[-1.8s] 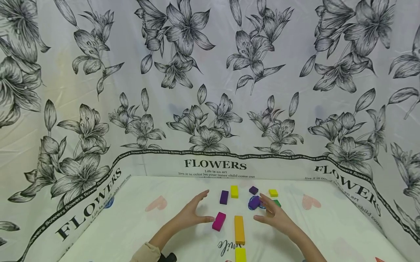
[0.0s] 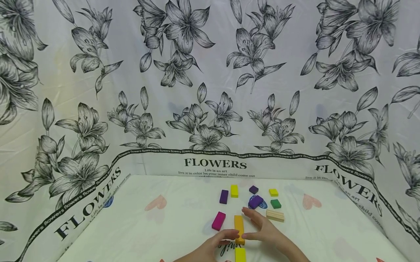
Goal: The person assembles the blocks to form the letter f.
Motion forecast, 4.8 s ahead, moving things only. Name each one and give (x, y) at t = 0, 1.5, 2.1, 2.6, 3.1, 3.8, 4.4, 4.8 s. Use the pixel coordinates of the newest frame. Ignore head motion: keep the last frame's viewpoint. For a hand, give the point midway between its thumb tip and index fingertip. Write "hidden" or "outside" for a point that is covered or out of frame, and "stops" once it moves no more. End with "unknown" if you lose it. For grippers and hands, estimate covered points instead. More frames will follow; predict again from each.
long orange block: (239, 228) (239, 228) (239, 227) (239, 227) (240, 226) (240, 222) stops

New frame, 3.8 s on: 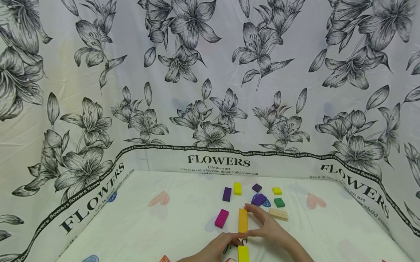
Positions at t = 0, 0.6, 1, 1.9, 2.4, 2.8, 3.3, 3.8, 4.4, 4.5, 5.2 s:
long yellow block: (243, 255) (243, 255) (243, 255) (243, 255) (243, 255) (244, 255) (244, 254) (244, 251) (245, 246) stops

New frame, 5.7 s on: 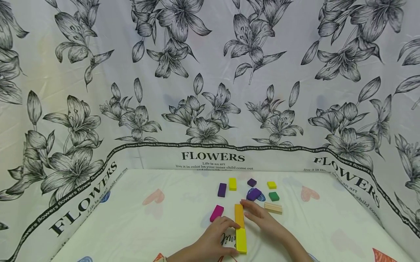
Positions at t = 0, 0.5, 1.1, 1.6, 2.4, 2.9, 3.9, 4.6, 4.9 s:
left hand: (237, 242) (236, 242) (236, 242) (236, 242) (235, 242) (235, 236) (215, 214) (214, 212) (216, 208)

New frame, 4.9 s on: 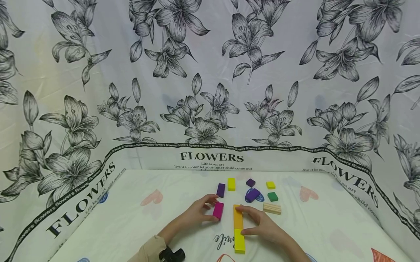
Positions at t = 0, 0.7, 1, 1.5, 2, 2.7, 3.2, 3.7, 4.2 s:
magenta block: (218, 211) (227, 202) (231, 198) (235, 195) stops
left hand: (214, 209) (223, 200) (227, 197) (231, 194) (232, 194) (233, 196) (232, 196) (232, 196) (228, 190)

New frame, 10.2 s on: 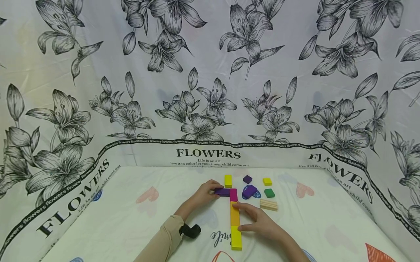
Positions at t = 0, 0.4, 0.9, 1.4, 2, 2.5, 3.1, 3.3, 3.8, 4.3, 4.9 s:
left hand: (217, 193) (218, 193) (222, 193) (229, 207) (232, 217) stops

